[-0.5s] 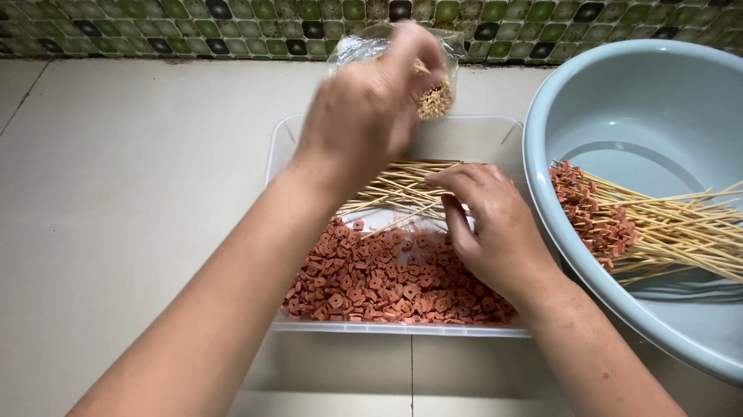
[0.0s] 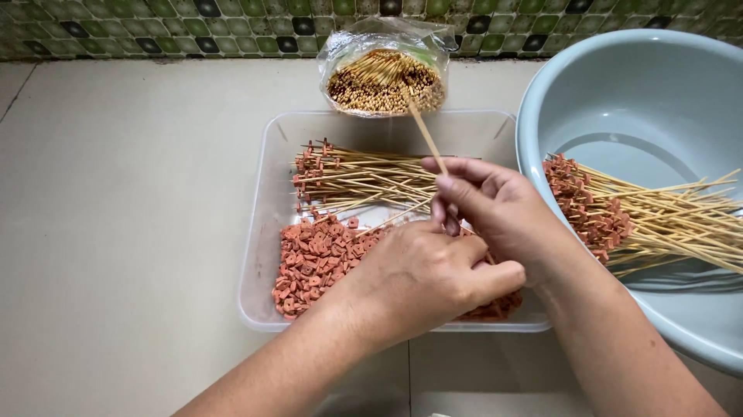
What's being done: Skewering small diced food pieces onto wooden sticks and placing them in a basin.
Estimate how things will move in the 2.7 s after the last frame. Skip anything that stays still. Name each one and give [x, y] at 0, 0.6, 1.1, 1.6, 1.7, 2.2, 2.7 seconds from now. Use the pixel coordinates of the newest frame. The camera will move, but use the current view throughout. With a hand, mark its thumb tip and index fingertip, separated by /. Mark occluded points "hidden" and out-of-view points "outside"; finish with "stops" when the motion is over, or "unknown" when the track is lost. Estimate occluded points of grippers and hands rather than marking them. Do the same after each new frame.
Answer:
single wooden skewer: [431, 144] [414, 153] [396, 162] stops
left hand: [473, 261]/[487, 280] [463, 299]/[438, 259] [452, 306]/[442, 291] [449, 286]/[459, 276] [450, 285]/[460, 275] [455, 297]/[450, 284] [452, 312]/[446, 299]
right hand: [438, 179]/[420, 166] [450, 187]/[428, 174] [443, 190]/[427, 182] stops

